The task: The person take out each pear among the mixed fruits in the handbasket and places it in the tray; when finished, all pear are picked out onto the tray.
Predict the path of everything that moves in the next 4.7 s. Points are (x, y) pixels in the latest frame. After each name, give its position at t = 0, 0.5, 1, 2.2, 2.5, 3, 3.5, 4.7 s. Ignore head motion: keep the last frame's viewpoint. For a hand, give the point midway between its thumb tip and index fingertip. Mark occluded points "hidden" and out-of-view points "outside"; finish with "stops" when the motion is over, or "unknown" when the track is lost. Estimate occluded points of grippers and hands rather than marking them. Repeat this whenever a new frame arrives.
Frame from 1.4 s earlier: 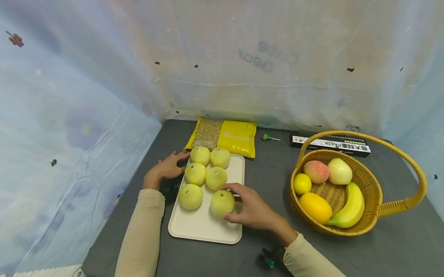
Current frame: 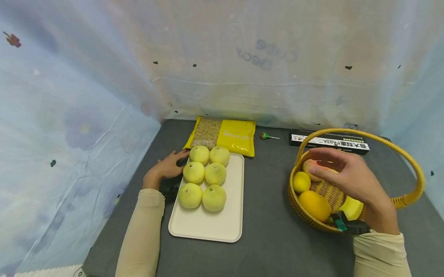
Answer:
round yellow-green pear: (338, 170) (338, 170) (337, 170) (335, 167) (313, 178) (269, 202) (226, 219) (200, 221)
right hand: (308, 163) (334, 158) (337, 167) (332, 162) (307, 176) (264, 202) (221, 221) (194, 226)

